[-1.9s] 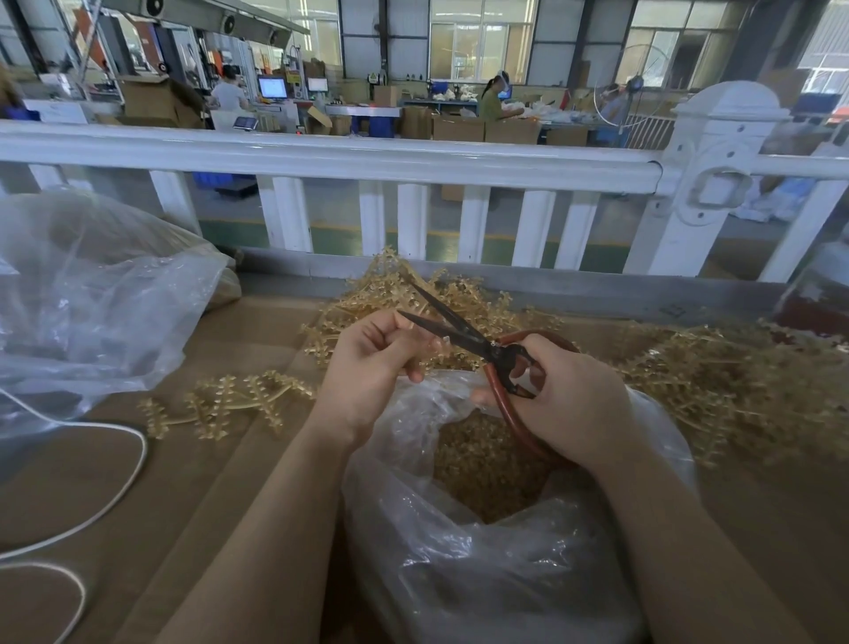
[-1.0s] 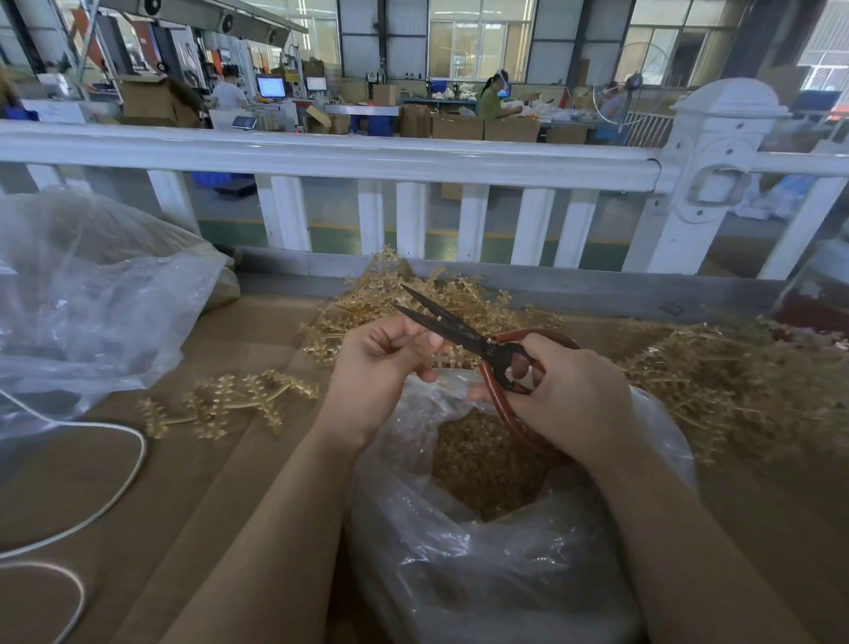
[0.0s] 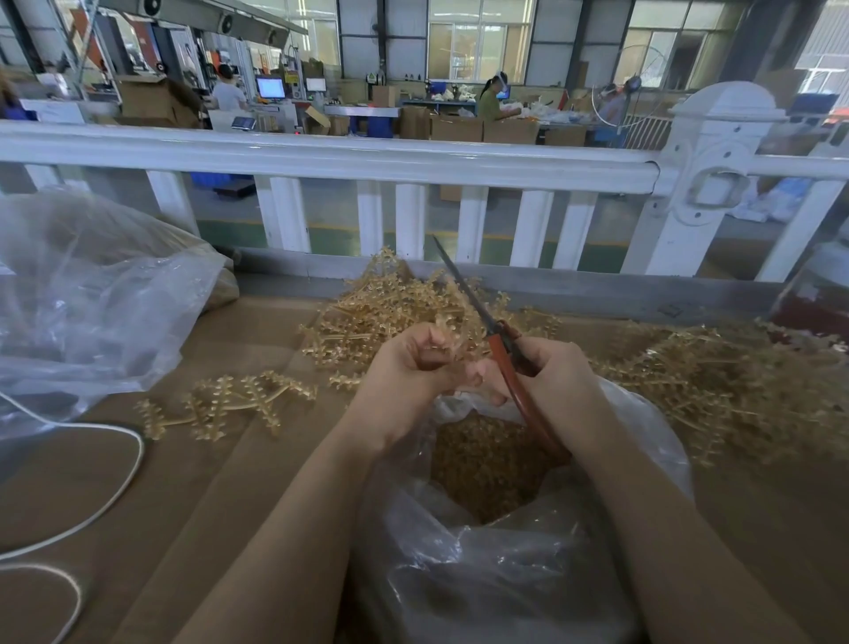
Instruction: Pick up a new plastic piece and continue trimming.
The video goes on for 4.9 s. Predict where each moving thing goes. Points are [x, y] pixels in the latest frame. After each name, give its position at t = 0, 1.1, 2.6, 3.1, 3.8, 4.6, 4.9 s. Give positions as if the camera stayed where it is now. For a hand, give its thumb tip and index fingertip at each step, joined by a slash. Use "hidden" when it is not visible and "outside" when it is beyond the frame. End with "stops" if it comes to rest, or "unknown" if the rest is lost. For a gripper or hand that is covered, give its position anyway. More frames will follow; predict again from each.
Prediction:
red-handled scissors: [496, 332] [493, 351] [491, 355] [494, 356] [495, 353] [510, 324] [515, 317]
golden plastic sprig: [458, 359] [427, 340] [428, 340] [425, 345] [433, 351] [447, 361] [469, 366]
left hand: [476, 374]/[467, 362] [426, 331]/[430, 339] [432, 334]/[438, 338] [419, 324]/[425, 336] [432, 330]/[440, 337] [433, 332]/[444, 340] [458, 334]/[464, 342]
right hand: [473, 366]/[481, 371] [461, 380]/[496, 354] [463, 382]/[493, 360] [465, 387]/[495, 369] [466, 379]/[506, 371] [475, 355]/[493, 353] [478, 357]/[492, 359]

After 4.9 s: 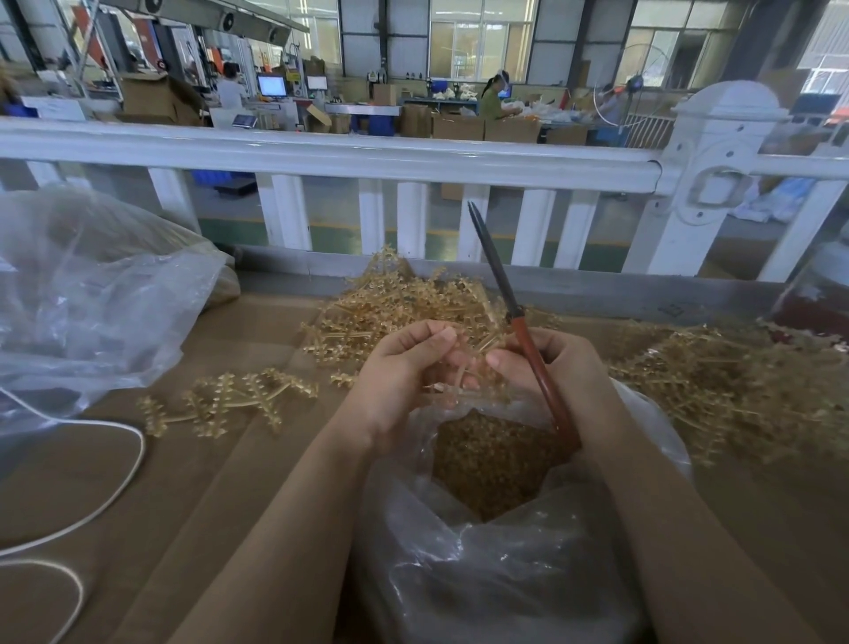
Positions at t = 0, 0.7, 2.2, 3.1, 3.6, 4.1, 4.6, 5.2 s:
red-handled scissors: [516, 316] [545, 299] [490, 357] [493, 361] [494, 358] stops
golden plastic sprig: [470, 364] [471, 333] [413, 329] [420, 339] [427, 346] [432, 338] [433, 339] [438, 341]
left hand: [459, 332]/[465, 340] [482, 355]/[480, 362] [419, 335]/[412, 327] [422, 337]/[421, 334] [431, 343]/[436, 338] [434, 340]/[441, 333] [436, 338]/[444, 337] [445, 341]/[449, 343]
right hand: [478, 356]/[493, 357] [504, 329]/[508, 334] [461, 390]/[496, 363] [464, 393]/[498, 374] [470, 383]/[505, 365] [466, 383]/[506, 361] [472, 380]/[506, 367] [472, 379]/[505, 366]

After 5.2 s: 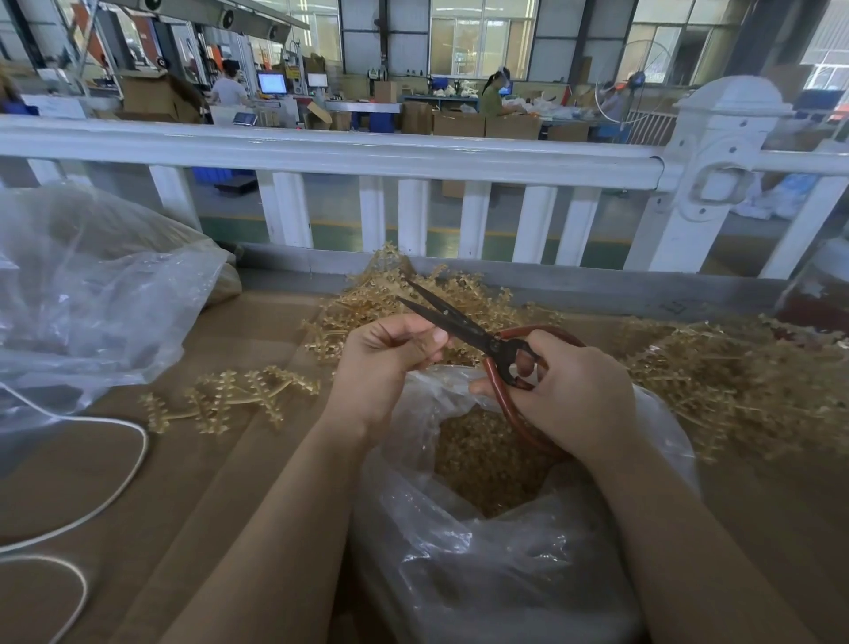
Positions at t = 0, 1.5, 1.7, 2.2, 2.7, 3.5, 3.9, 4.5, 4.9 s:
right hand: [474, 376]/[507, 363] [463, 377]/[499, 352] [462, 379]/[503, 361] [466, 378]/[504, 361] [471, 361]/[503, 372] [463, 371]/[494, 348] [461, 381]/[498, 353] [470, 380]/[508, 364] [465, 381]/[506, 362]

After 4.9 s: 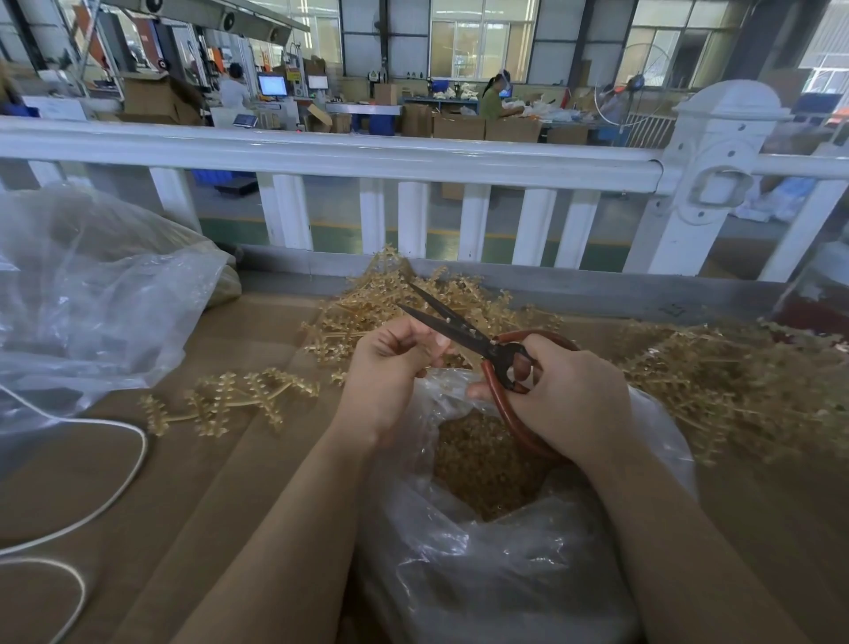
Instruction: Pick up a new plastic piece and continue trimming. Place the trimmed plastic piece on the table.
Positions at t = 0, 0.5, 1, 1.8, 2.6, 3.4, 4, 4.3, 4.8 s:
red-handled scissors: [497, 355] [499, 357] [498, 358] [497, 358] [505, 346] [501, 353] [496, 362] [499, 355] [532, 309]
golden plastic sprig: [442, 343] [438, 341] [433, 346] [433, 345] [377, 348] [295, 375] [234, 395] stops
golden plastic sprig: hidden hidden hidden hidden hidden [401, 356] [403, 355] [406, 318] [448, 321]
left hand: [447, 339]/[450, 346] [422, 327]/[437, 327] [429, 337]/[441, 341] [430, 335]/[446, 333] [348, 322]/[353, 316] [269, 337]/[254, 319] [397, 360]/[397, 352] [399, 331]/[391, 318] [445, 340]/[424, 321]
right hand: [464, 384]/[506, 365] [469, 382]/[511, 375] [473, 383]/[509, 364] [469, 388]/[497, 367] [472, 380]/[507, 360] [475, 380]/[499, 357] [469, 391]/[499, 365] [467, 384]/[500, 360] [499, 337]/[508, 359]

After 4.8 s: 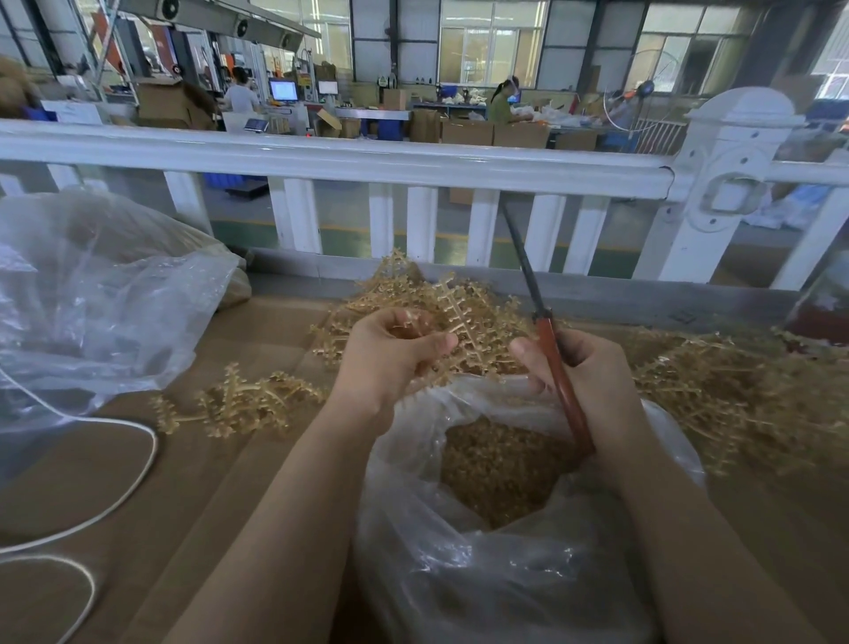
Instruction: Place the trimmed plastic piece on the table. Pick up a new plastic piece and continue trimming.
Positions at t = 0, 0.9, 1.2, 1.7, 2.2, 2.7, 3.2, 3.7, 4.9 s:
red-handled scissors: [543, 315] [528, 315] [525, 321] [506, 358] stops
golden plastic sprig: [458, 325] [462, 371] [447, 361] [432, 352] [431, 354] [429, 356] [428, 357] [429, 359] [433, 364]
left hand: [455, 345]/[433, 325] [495, 374]/[492, 370] [473, 348]/[468, 345] [456, 336]/[453, 333] [450, 341]/[462, 330] [448, 341]/[450, 342] [445, 340]/[447, 337] [452, 350]/[448, 342] [450, 340]/[450, 340]
right hand: [509, 342]/[518, 364] [491, 355]/[499, 355] [497, 357]/[509, 350] [477, 393]/[499, 368] [476, 395]/[499, 373] [473, 396]/[505, 382] [474, 398]/[508, 381] [476, 395]/[497, 361] [473, 396]/[506, 377]

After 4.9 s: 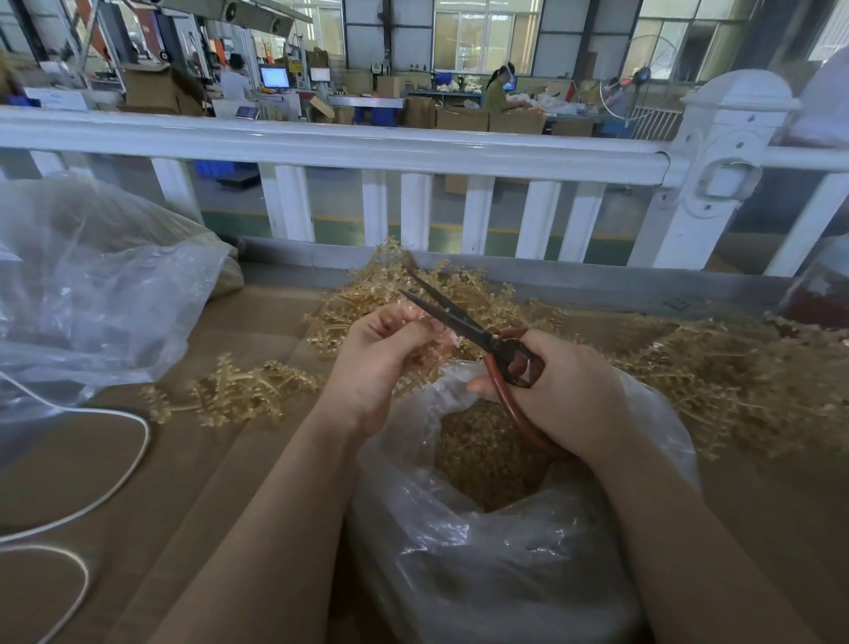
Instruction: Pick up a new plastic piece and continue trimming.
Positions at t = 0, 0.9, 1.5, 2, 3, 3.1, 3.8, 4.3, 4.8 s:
red-handled scissors: [497, 348] [500, 345] [500, 348] [499, 348] [499, 348] [499, 346] [500, 346] [498, 345] [504, 328]
golden plastic sprig: [427, 351] [439, 355] [440, 358] [440, 357] [441, 361] [442, 360] [444, 362] [449, 362] [452, 356]
right hand: [467, 382]/[501, 364] [469, 372]/[502, 348] [466, 373]/[501, 358] [473, 382]/[497, 350] [469, 381]/[501, 360] [471, 381]/[504, 361] [466, 378]/[496, 351] [467, 379]/[493, 349] [476, 361]/[484, 351]

